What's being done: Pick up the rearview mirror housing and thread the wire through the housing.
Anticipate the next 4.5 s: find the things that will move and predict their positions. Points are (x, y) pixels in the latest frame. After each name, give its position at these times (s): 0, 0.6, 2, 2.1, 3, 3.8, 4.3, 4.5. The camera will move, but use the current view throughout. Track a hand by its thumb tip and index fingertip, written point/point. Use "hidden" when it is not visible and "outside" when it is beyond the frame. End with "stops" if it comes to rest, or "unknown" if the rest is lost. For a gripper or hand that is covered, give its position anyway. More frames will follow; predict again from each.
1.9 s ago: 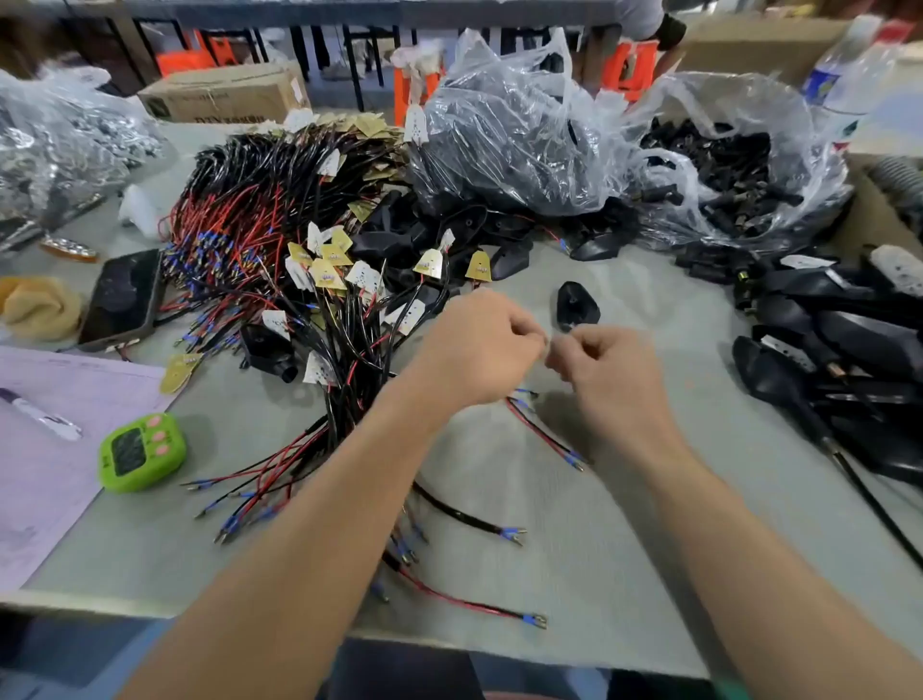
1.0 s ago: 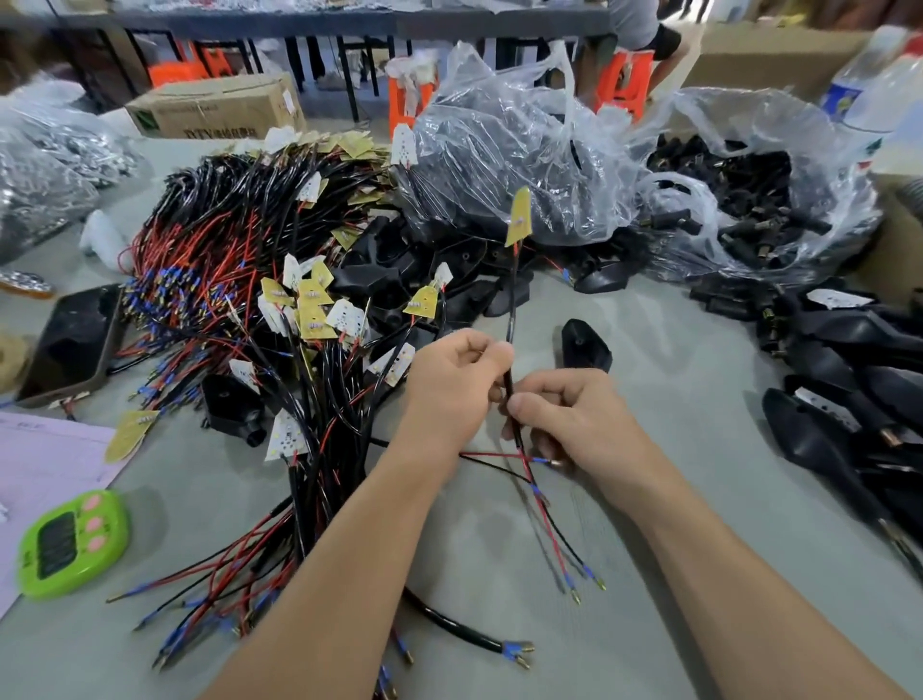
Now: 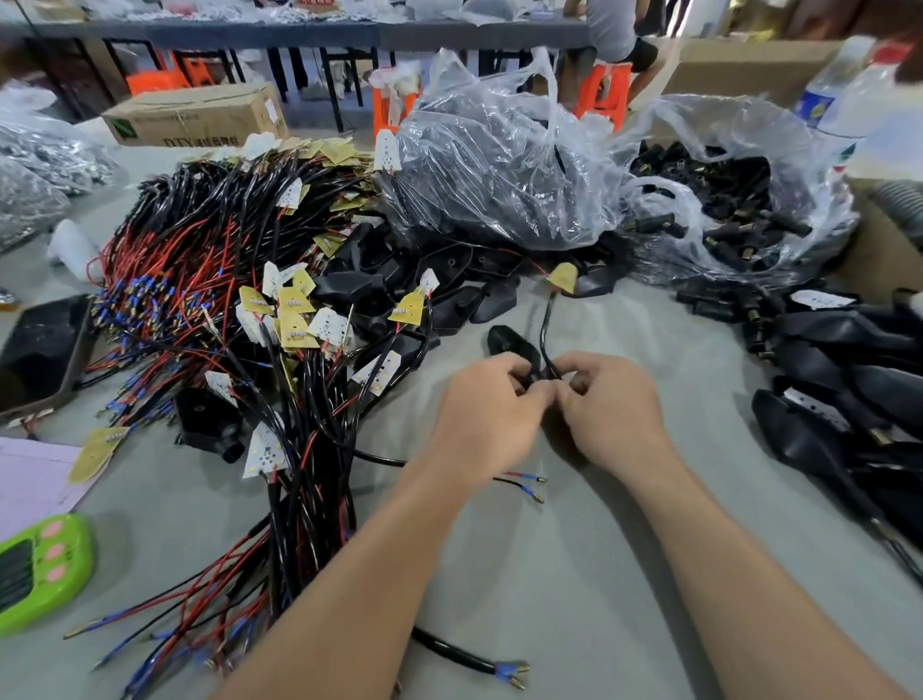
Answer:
black plastic mirror housing: (512, 348) (505, 364) (491, 395) (494, 398) (497, 414) (507, 424) (506, 426) (503, 414)
black and red wire with LED board: (549, 364) (545, 367) (615, 383) (596, 388) (634, 336) (634, 346) (631, 348) (592, 360)
left hand: (544, 381)/(532, 386) (523, 421)/(500, 414) (485, 385)/(498, 388) (485, 386)/(499, 387) (510, 410)/(518, 398) (520, 407)/(528, 406) (512, 390)/(526, 412) (507, 391)/(519, 404)
right hand: (549, 383)/(546, 389) (530, 372)/(529, 392) (598, 382)/(606, 408) (578, 388)/(587, 416) (591, 352)/(584, 356) (570, 364)/(570, 370) (564, 363)/(563, 382) (530, 387)/(531, 413)

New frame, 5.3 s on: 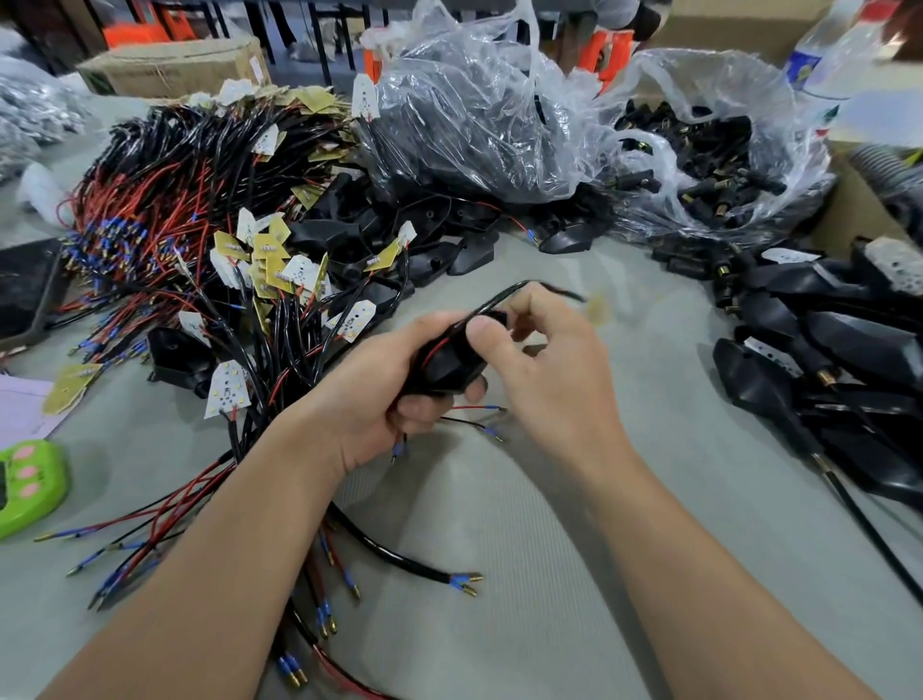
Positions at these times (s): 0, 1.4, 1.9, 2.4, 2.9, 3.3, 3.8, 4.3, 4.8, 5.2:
black plastic mirror housing: (453, 359) (497, 313) (527, 383) (469, 327) (479, 302) (508, 295) (454, 250) (614, 242) (421, 308) (426, 301)
black and red wire with LED board: (487, 306) (537, 306) (511, 346) (504, 317) (442, 357) (470, 383) (426, 395) (524, 390) (564, 452) (571, 435)
left hand: (460, 315)/(497, 346) (440, 331)/(444, 347) (479, 362)/(463, 374) (446, 367)/(453, 278) (475, 354)/(443, 267) (483, 349)/(509, 361) (454, 319)/(478, 318) (520, 378)/(551, 395) (445, 330)/(443, 305) (439, 322)/(452, 296)
right hand: (474, 327)/(502, 340) (544, 320)/(532, 285) (583, 287)/(578, 287) (541, 308)/(533, 303) (501, 327)/(489, 316) (524, 313)/(507, 279) (486, 323)/(483, 310) (558, 282)/(551, 286) (491, 354)/(501, 338) (507, 335)/(493, 350)

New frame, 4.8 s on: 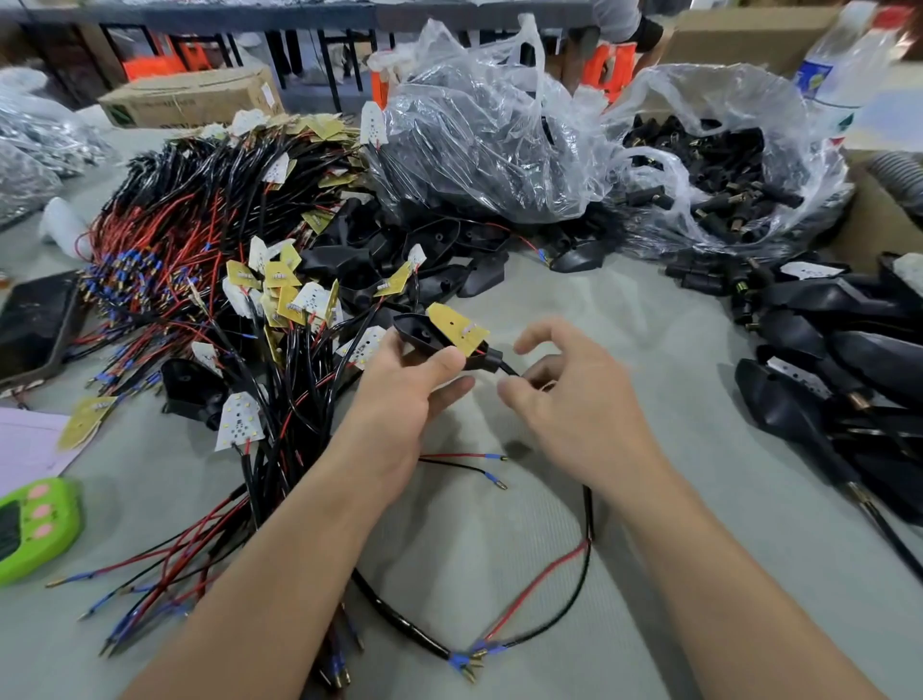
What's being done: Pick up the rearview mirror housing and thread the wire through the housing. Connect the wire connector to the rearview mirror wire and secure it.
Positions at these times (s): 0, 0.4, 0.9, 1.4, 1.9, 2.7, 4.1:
black plastic mirror housing: (433, 335) (436, 327) (441, 354) (434, 340) (447, 353) (441, 367) (578, 496)
black and red wire with LED board: (584, 483) (590, 465) (590, 479) (507, 382) (508, 379) (544, 341) (441, 408)
left hand: (457, 357)/(454, 331) (451, 351)/(464, 322) (448, 351)/(444, 325) (459, 344)/(453, 313) (421, 316)/(450, 313) (454, 377)/(440, 344) (398, 331)/(403, 319)
right hand: (505, 381)/(515, 365) (521, 361)/(507, 377) (489, 403)/(502, 405) (491, 388)/(485, 417) (491, 385)/(495, 425) (562, 335)/(548, 305) (489, 436)/(456, 424)

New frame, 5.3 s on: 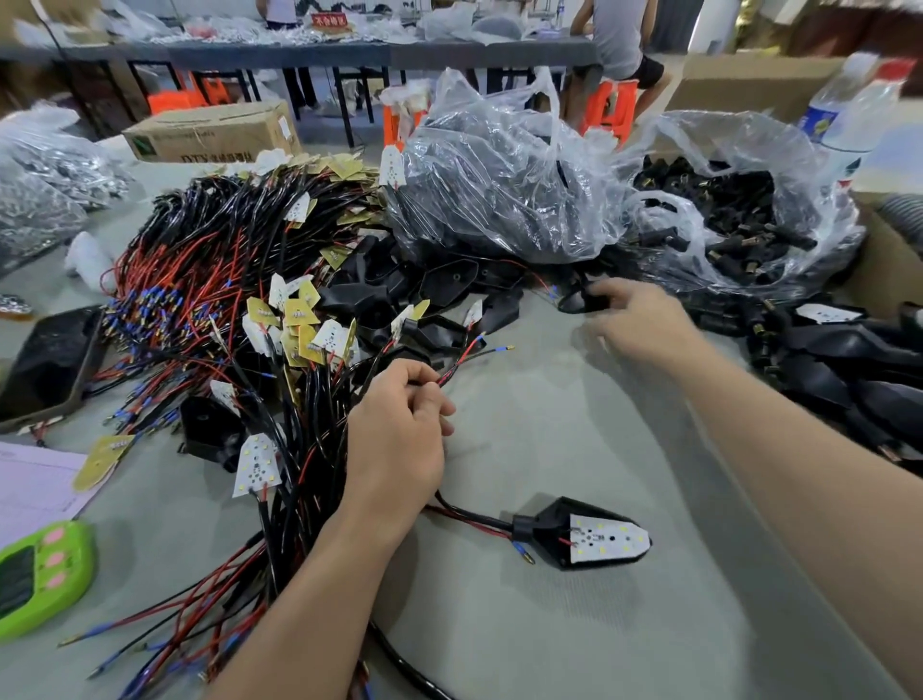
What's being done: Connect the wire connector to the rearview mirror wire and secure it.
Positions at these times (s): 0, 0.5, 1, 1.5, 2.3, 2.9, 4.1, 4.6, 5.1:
black and red wire with LED board: (444, 505) (450, 513) (456, 523) (454, 520) (441, 526) (441, 529) (457, 528) stops
black angled connector with threaded metal ends: hidden hidden (558, 386) (566, 380) (562, 392) (556, 392) (523, 400) (514, 405) (515, 399)
left hand: (421, 384)/(442, 382) (434, 394)/(451, 391) (469, 413)/(482, 407) (452, 403)/(459, 408) (466, 401)/(469, 411) (469, 407)/(472, 417) (489, 421)/(497, 409) (496, 418)/(484, 352) (504, 415)/(487, 350)
right hand: (598, 325)/(589, 292) (704, 329)/(694, 326) (577, 384)/(560, 364) (578, 380)/(581, 360) (560, 407)/(557, 389) (565, 412)/(570, 402) (528, 412)/(527, 385) (521, 400)/(526, 389) (521, 394)/(525, 385)

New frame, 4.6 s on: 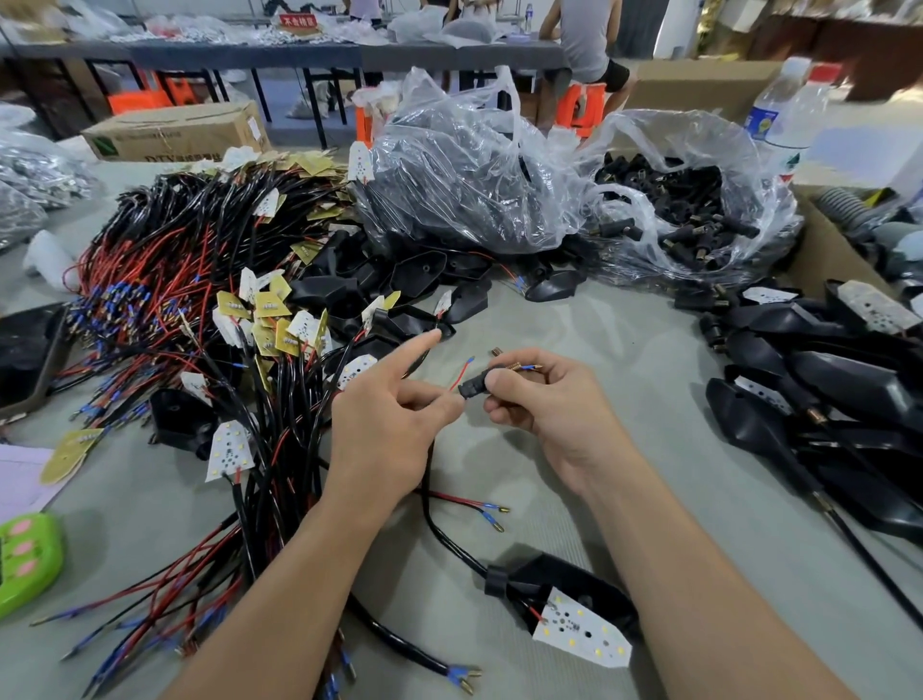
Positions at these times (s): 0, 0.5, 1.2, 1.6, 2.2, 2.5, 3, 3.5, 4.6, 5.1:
black and red wire with LED board: (425, 498) (432, 499) (434, 503) (433, 505) (433, 504) (435, 503) (444, 489) (444, 504) (488, 484) (473, 494)
black angled connector with threaded metal ends: (479, 384) (480, 379) (480, 382) (476, 384) (477, 384) (479, 383) (488, 369) (491, 374) (512, 363) (500, 372)
left hand: (461, 396)/(449, 334) (469, 394)/(452, 332) (470, 397)/(464, 352) (467, 399)/(462, 356) (470, 399)/(468, 358) (464, 405)/(466, 359) (450, 368)/(446, 347) (462, 388)/(473, 369) (452, 388)/(462, 375) (437, 376)/(443, 363)
right hand: (486, 379)/(490, 368) (486, 374)/(489, 365) (486, 377)/(490, 365) (483, 377)/(486, 367) (484, 379)/(486, 366) (487, 380)/(496, 361) (496, 366)/(505, 350) (505, 360)/(492, 349) (538, 354)/(519, 346) (522, 358)/(506, 353)

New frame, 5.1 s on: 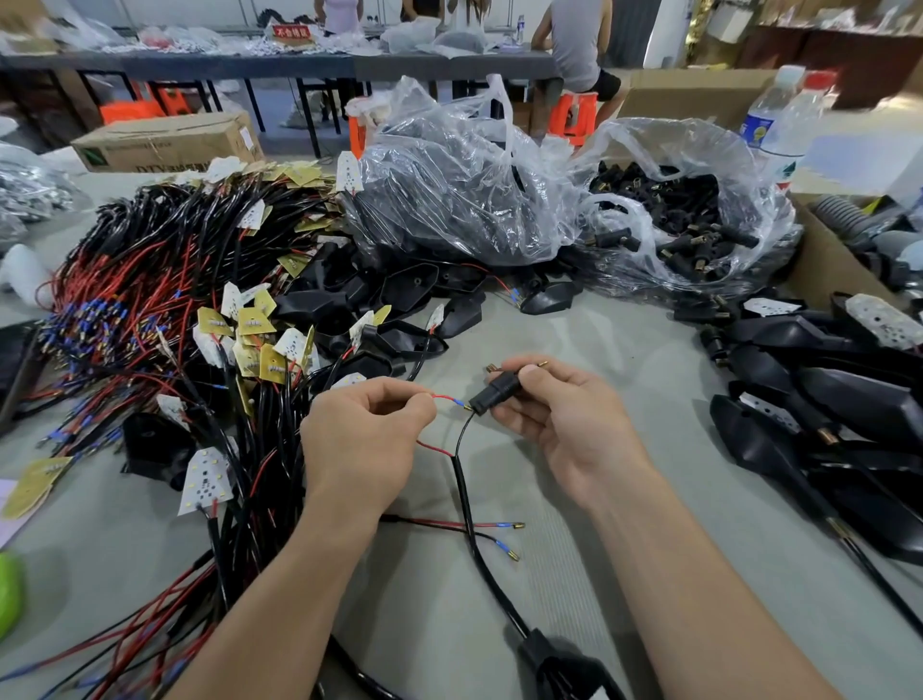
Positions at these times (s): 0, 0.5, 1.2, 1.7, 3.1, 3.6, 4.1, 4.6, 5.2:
black plastic mirror housing: (570, 674) (570, 674) (570, 674) (570, 674) (570, 674) (570, 674) outside outside (453, 627)
black and red wire with LED board: (469, 522) (485, 518) (498, 533) (501, 522) (500, 536) (459, 510) (450, 505) (426, 529) (481, 467)
black angled connector with threaded metal ends: (496, 391) (502, 388) (489, 394) (486, 389) (509, 414) (481, 389) (495, 388) (473, 401) (523, 414)
left hand: (430, 396)/(436, 383) (442, 404)/(446, 407) (466, 417)/(465, 423) (456, 410)/(464, 408) (499, 437)/(512, 426) (461, 405)/(480, 405) (476, 404)/(486, 425) (484, 428)/(466, 418) (502, 435)/(525, 460)
right hand: (519, 376)/(502, 371) (519, 384)/(507, 374) (509, 377)/(494, 370) (505, 371)/(493, 368) (529, 358)/(527, 359) (500, 349)/(491, 355) (511, 347)/(511, 361) (510, 356)/(509, 375) (621, 328)/(616, 337)

